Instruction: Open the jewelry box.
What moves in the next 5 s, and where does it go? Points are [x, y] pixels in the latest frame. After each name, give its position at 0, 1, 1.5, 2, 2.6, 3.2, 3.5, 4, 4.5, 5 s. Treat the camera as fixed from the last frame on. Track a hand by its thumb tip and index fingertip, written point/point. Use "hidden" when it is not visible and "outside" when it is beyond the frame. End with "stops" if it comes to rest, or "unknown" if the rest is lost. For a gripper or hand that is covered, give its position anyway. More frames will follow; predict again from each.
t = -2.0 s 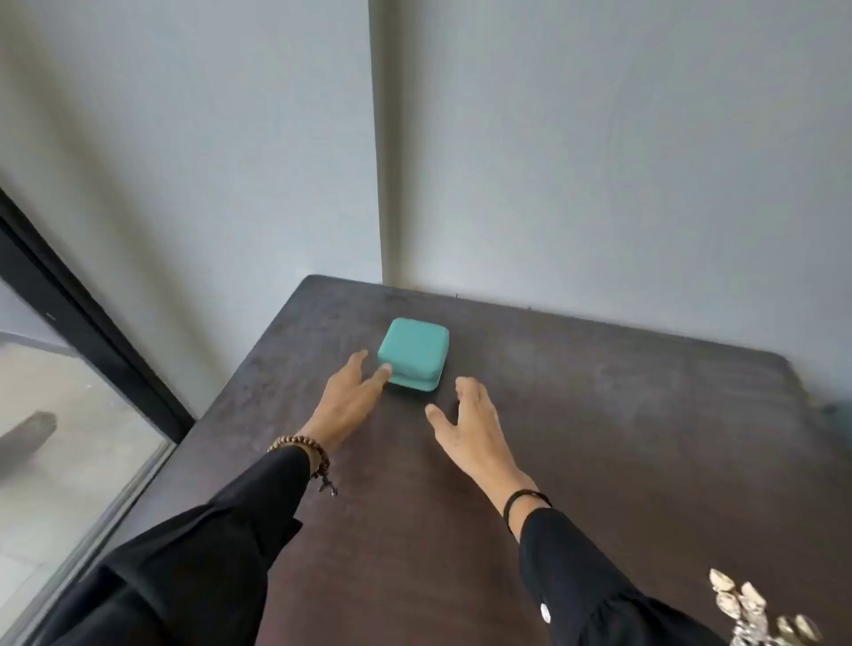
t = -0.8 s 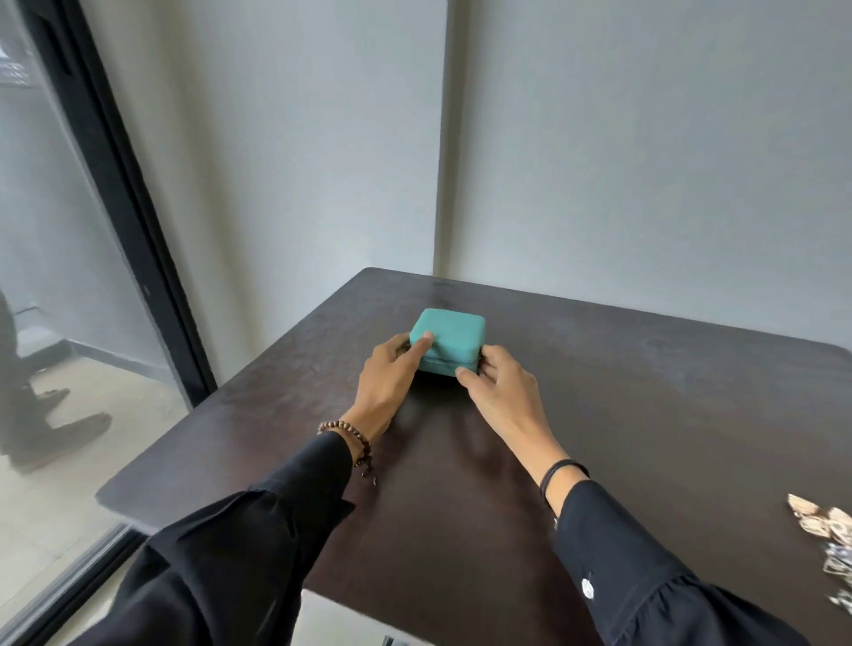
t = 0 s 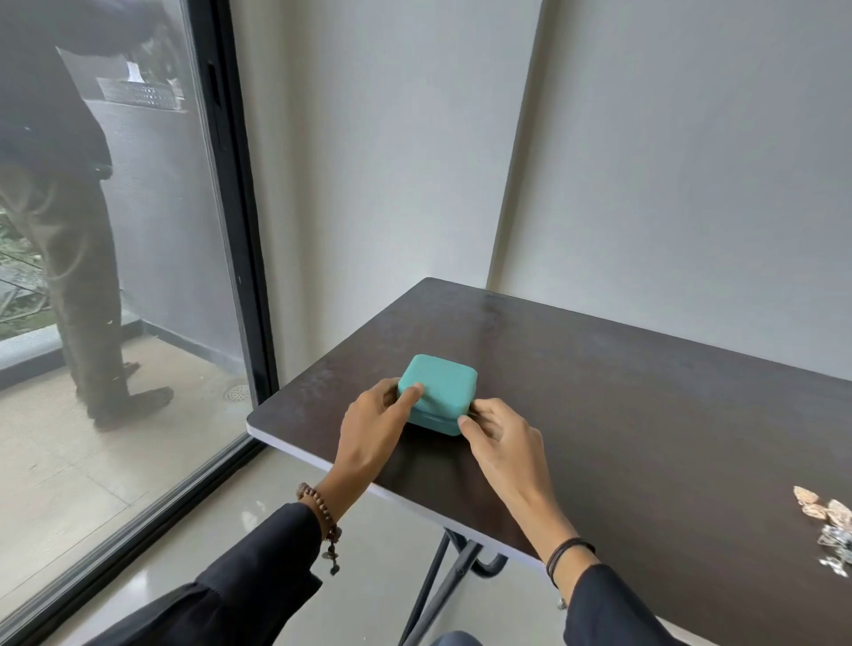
teal jewelry box: [437, 393] [447, 395] [448, 396] [447, 398] [437, 389] [438, 394] [414, 388] [430, 388] [429, 398] [435, 398]
left hand: [418, 384]/[413, 381] [456, 409]/[425, 370] [443, 405]/[448, 392] [446, 406]/[446, 386] [450, 406]/[425, 364] [442, 424]/[424, 360] [440, 430]/[426, 368] [442, 426]/[428, 366] [442, 429]/[429, 366] [435, 429]/[389, 344]
right hand: [467, 422]/[466, 408] [491, 378]/[477, 388] [480, 385]/[463, 382] [490, 385]/[485, 379] [478, 399]/[475, 402] [472, 412]/[457, 413] [410, 398]/[416, 401] [440, 417]/[417, 409] [441, 415]/[438, 414] [408, 414]/[410, 408]

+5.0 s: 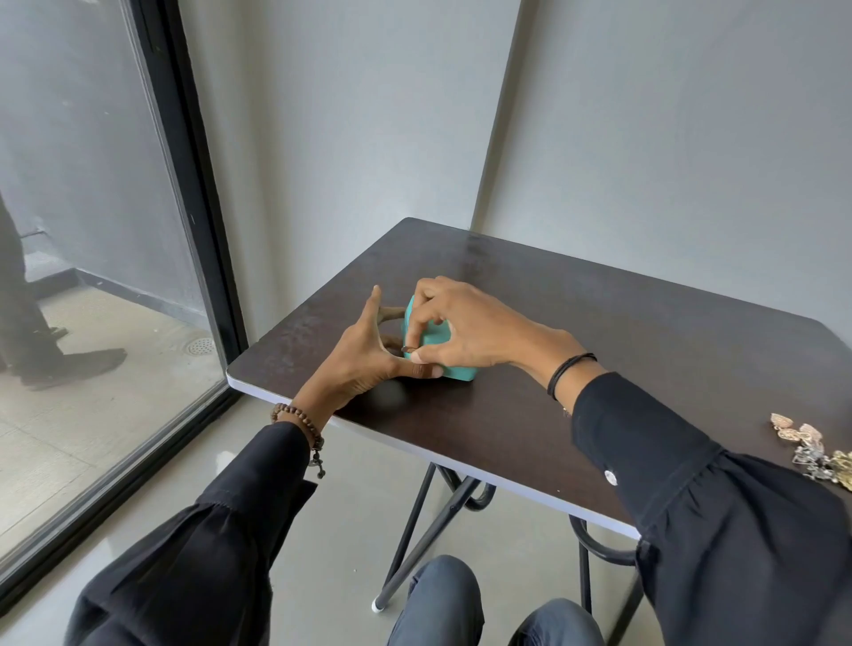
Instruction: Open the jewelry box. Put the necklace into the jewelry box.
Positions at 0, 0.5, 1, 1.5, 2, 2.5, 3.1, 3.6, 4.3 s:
left hand: [437, 373]/[381, 286] [442, 377]/[375, 284] [439, 382]/[415, 303] [429, 310]/[413, 312] [415, 286]/[399, 328] [418, 291]/[412, 316] stops
right hand: [410, 359]/[413, 353] [408, 303]/[413, 311] [437, 300]/[442, 310] [486, 347]/[483, 338] [482, 359]/[477, 344] [473, 314]/[478, 332] [466, 316]/[475, 323] [473, 319]/[478, 318] [479, 291]/[472, 288]

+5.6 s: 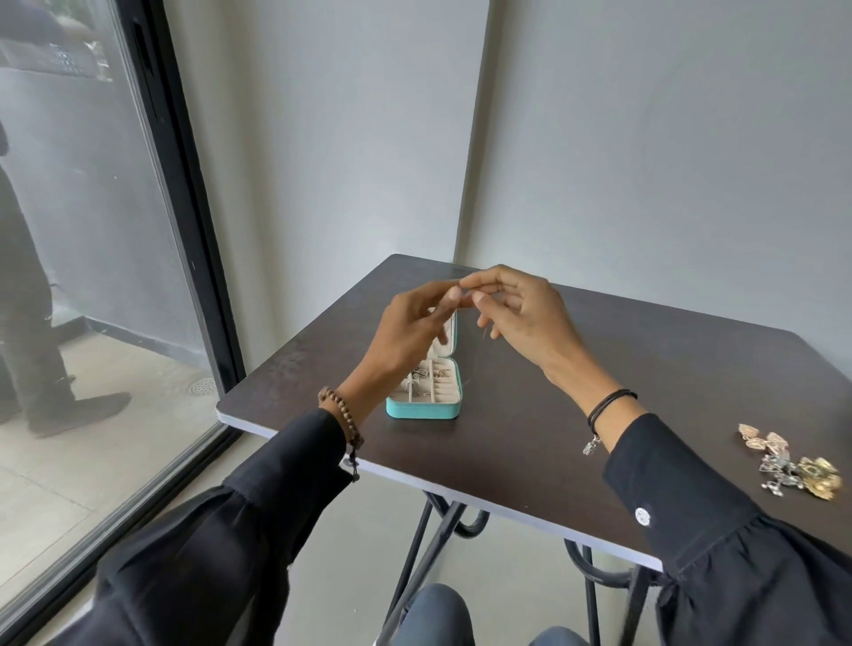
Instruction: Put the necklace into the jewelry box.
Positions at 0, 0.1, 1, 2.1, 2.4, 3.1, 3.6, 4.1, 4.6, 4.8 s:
thin gold necklace with small charm: [465, 333] [484, 349] [659, 424] [657, 429] [651, 426] [653, 419] stops
silver necklace with oval pendant: hidden hidden hidden hidden hidden hidden hidden [403, 366] [408, 357] [418, 347]
left hand: [459, 291]/[470, 291] [484, 294]/[489, 300] [650, 328]/[641, 337] [652, 373]/[644, 376] [624, 375]/[626, 373] [516, 357]/[524, 353] [392, 360]/[399, 355] [394, 351]/[386, 357] [385, 353]/[382, 353] [384, 339]/[393, 334]
right hand: [479, 295]/[466, 289] [489, 293]/[479, 287] [689, 309]/[678, 331] [659, 356]/[659, 362] [653, 366]/[653, 365] [544, 357]/[539, 352] [431, 363]/[424, 360] [415, 362]/[397, 357] [424, 344]/[415, 346] [434, 330]/[431, 326]

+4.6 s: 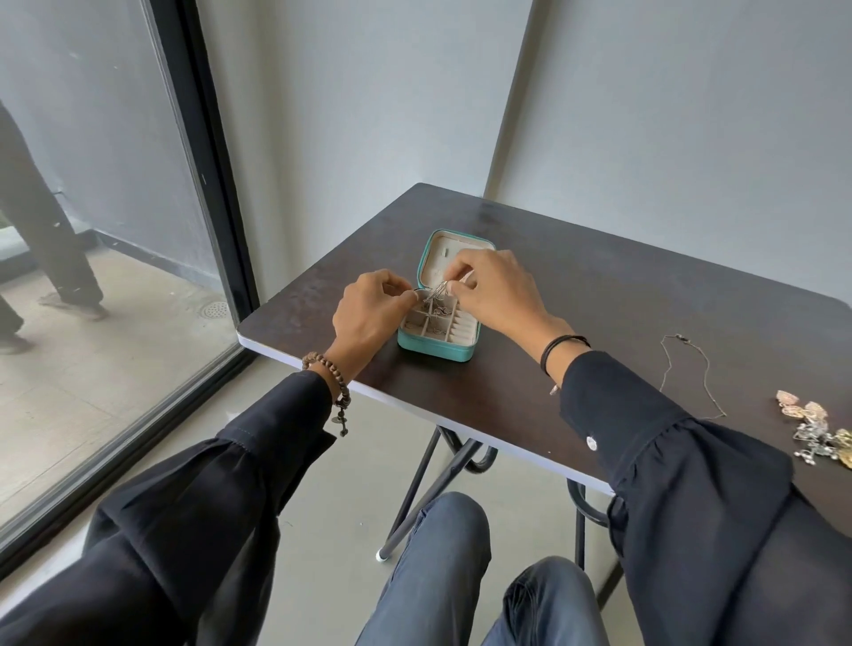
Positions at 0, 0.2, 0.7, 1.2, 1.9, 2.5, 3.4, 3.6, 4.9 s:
silver necklace with oval pendant: [438, 294] [456, 286] [542, 266] [657, 314] [699, 348] [737, 352] outside outside [649, 360]
left hand: [414, 288]/[411, 288] [415, 272]/[425, 268] [516, 238]/[510, 253] [598, 221]/[581, 239] [684, 234]/[648, 262] [716, 197]/[695, 231] [730, 156]/[688, 195] [724, 172]/[706, 193] [630, 285]/[621, 293]
right hand: [457, 282]/[447, 283] [471, 266]/[468, 262] [540, 222]/[534, 214] [633, 234]/[622, 228] [678, 276]/[670, 266] [666, 298]/[657, 295] [774, 211]/[741, 230] [783, 215]/[755, 235] [642, 286]/[642, 296]

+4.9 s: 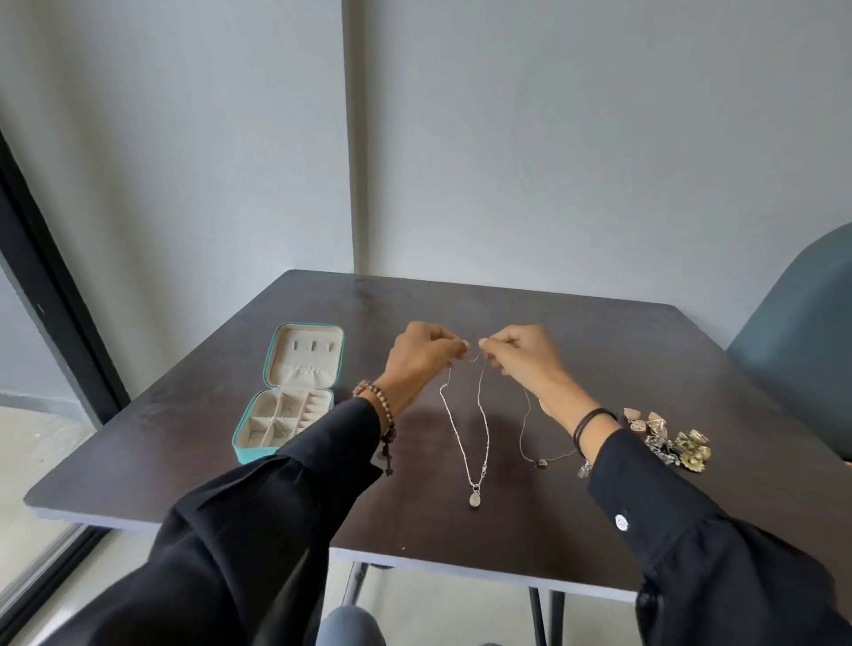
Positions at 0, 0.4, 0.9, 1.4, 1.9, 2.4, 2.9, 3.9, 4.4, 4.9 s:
silver necklace with small pendant: hidden hidden hidden hidden [255, 414] [229, 407] [263, 361] [325, 364] [367, 400] [356, 369]
left hand: [469, 342]/[464, 350] [450, 355]/[454, 348] [391, 360]/[399, 352] [250, 395]/[260, 382] [235, 409]/[234, 402] [210, 409]/[216, 398] [229, 295]/[267, 323] [248, 245]/[258, 272] [362, 341]/[355, 342] [316, 269]/[334, 294]
right hand: [481, 340]/[481, 350] [489, 351]/[486, 351] [406, 361]/[404, 359] [292, 411]/[284, 407] [270, 420]/[266, 410] [246, 397]/[236, 394] [267, 321]/[264, 315] [359, 339]/[363, 334] [339, 299]/[342, 300] [378, 324]/[381, 334]

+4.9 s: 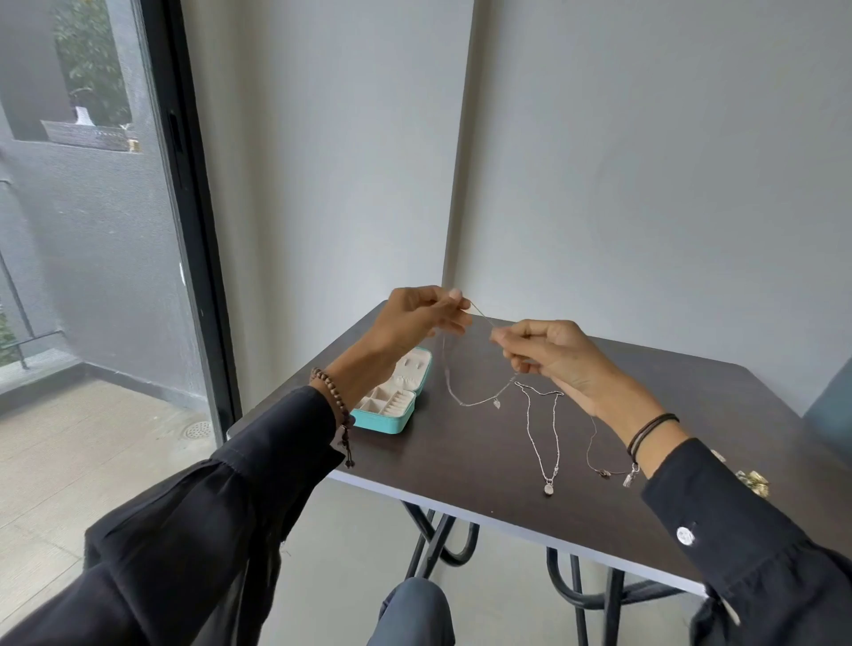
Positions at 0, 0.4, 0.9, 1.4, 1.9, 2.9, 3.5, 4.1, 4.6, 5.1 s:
silver necklace with small pendant: [475, 365] [471, 362] [476, 376] [468, 375] [466, 387] [484, 382] [469, 386] [470, 399] [488, 418] [488, 427]
left hand: [461, 293]/[465, 312] [449, 311]/[452, 332] [482, 368]/[473, 372] [463, 312]/[465, 327] [473, 348]/[470, 346] [495, 338]/[475, 315] [479, 323]/[473, 308] [484, 340]/[477, 332] [483, 373]/[479, 366] [485, 386]/[493, 378]
right hand: [496, 334]/[492, 344] [506, 339]/[503, 340] [495, 315]/[495, 324] [491, 343]/[494, 351] [488, 324]/[489, 342] [483, 314]/[475, 318] [490, 327]/[494, 321] [497, 344]/[492, 343] [496, 366]/[495, 365] [511, 379]/[509, 377]

